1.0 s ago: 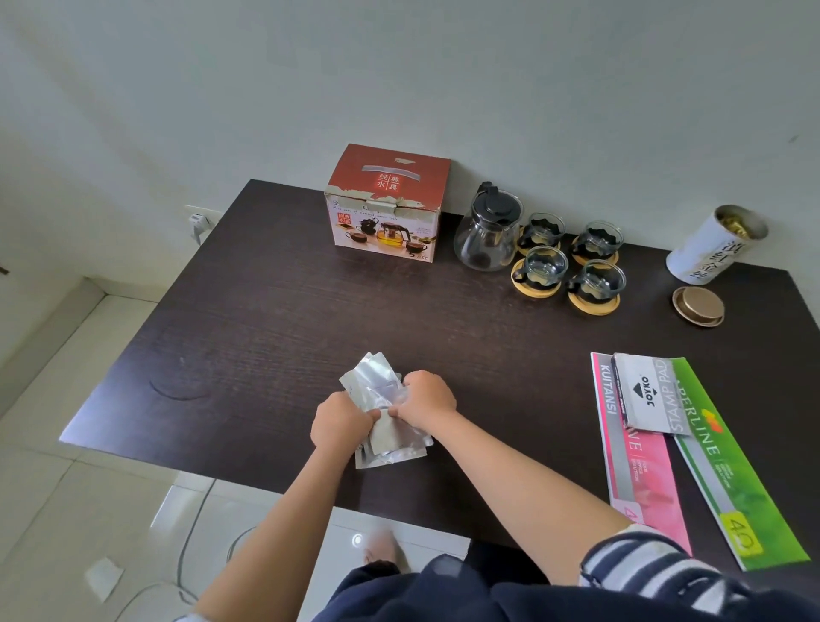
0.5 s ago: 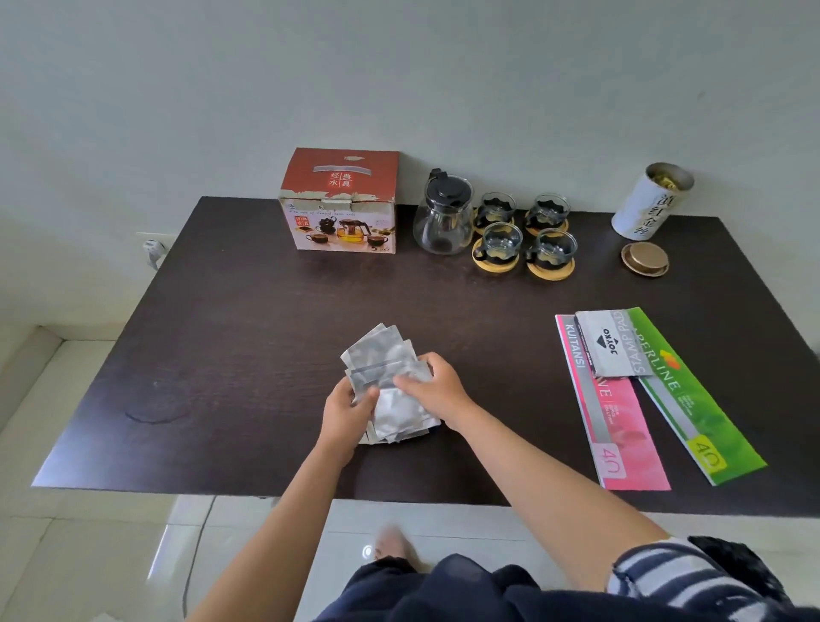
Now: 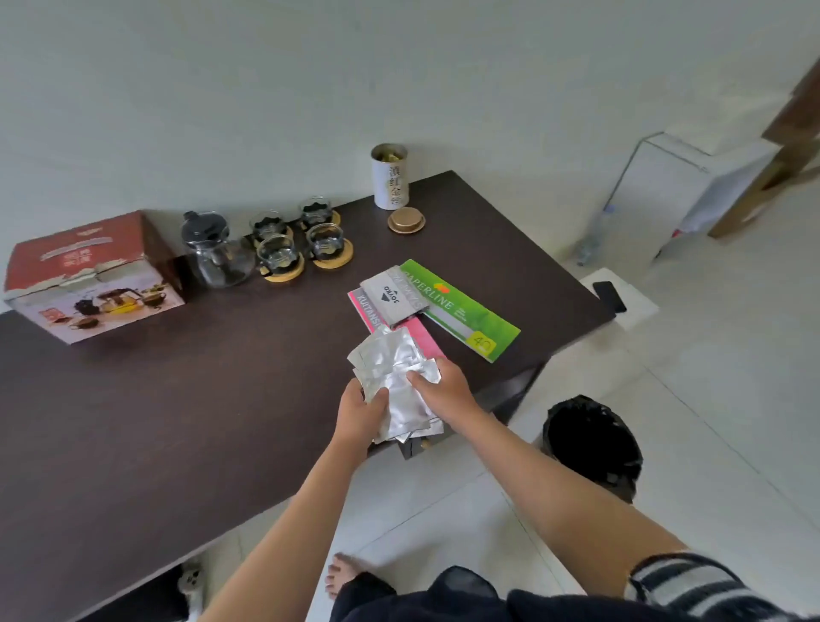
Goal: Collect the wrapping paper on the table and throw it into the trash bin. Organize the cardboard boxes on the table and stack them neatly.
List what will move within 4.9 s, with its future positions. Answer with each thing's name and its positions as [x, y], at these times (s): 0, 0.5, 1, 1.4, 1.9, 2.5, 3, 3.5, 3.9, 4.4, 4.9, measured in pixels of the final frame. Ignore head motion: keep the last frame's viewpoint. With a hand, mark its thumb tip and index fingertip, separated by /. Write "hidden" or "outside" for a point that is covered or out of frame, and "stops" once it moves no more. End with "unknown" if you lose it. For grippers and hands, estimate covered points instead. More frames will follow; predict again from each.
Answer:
bunch of silver foil wrappers: [397, 383] [602, 458] [632, 447] [629, 431] hidden hidden hidden hidden hidden hidden hidden
pink receipt book: [407, 328] [407, 328] [407, 328] [407, 328] [407, 328] [407, 328] [413, 347] [416, 351] [402, 361] [450, 365] hidden
green Paperline receipt book: [459, 309] [459, 309] [459, 309] [459, 309] [459, 309] [459, 309] [453, 321] [445, 322] [435, 337] [416, 355] [418, 347]
left hand: [382, 396]/[381, 393] [588, 460]/[577, 453] [614, 444]/[603, 434] [616, 429]/[600, 418] [624, 376]/[613, 366] [429, 292]/[417, 287] [388, 301]/[366, 313] [376, 305]/[363, 314] [380, 313]/[365, 319] [387, 316]/[376, 321] [392, 322]/[359, 320]
right hand: [408, 372]/[417, 372] [632, 466]/[634, 457] [654, 458]/[659, 455] [650, 454]/[663, 463] [659, 388]/[656, 386] [479, 289]/[483, 287] [427, 293]/[439, 284] [430, 295]/[431, 288] [426, 306]/[426, 294] [423, 297]/[414, 302] [412, 317]/[414, 290]

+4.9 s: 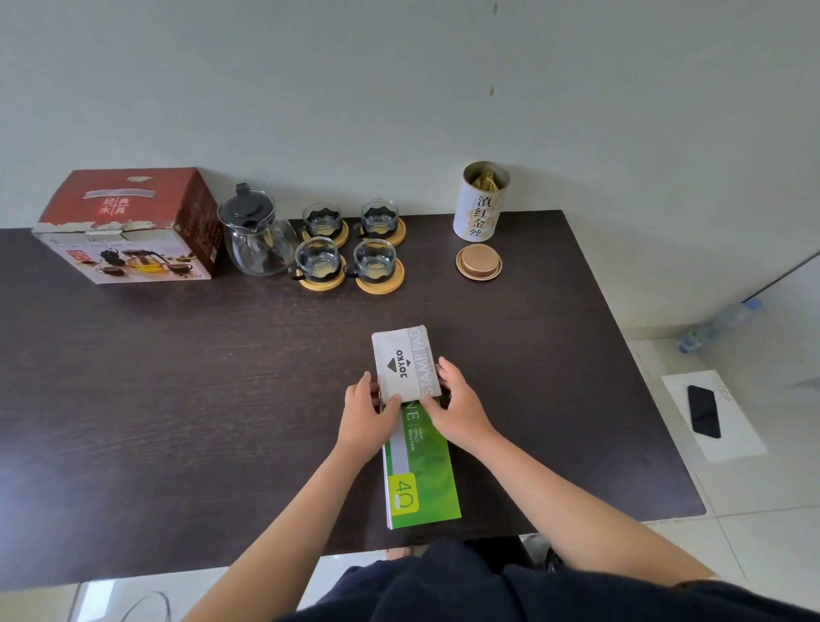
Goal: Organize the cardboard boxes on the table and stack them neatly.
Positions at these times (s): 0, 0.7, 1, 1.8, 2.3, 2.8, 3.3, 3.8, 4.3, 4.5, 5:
green Paperline receipt book: [416, 436] [411, 428] [411, 427] [411, 426] [411, 423] [410, 421] [412, 425] [445, 406] [540, 329] [546, 298] [541, 276]
grey Joyko stamp pad box: [406, 364] [403, 366] [402, 366] [404, 369] [405, 368] [405, 365] [404, 359] [441, 339] [529, 271] [534, 244] [523, 226]
left hand: [397, 396]/[365, 372] [404, 530]/[397, 478] [401, 535]/[395, 496] [382, 380]/[368, 345] [397, 376]/[382, 343] [396, 374]/[379, 354] [392, 376]/[388, 364] [435, 351]/[414, 334] [530, 280]/[512, 268] [538, 249]/[525, 244] [534, 231]/[517, 229]
right hand: [422, 399]/[440, 360] [432, 522]/[438, 462] [430, 521]/[436, 471] [412, 356]/[430, 345] [411, 353]/[427, 347] [407, 350]/[426, 346] [406, 345]/[430, 343] [453, 334]/[469, 329] [546, 269]/[551, 260] [549, 241]/[554, 236] [540, 225]/[541, 227]

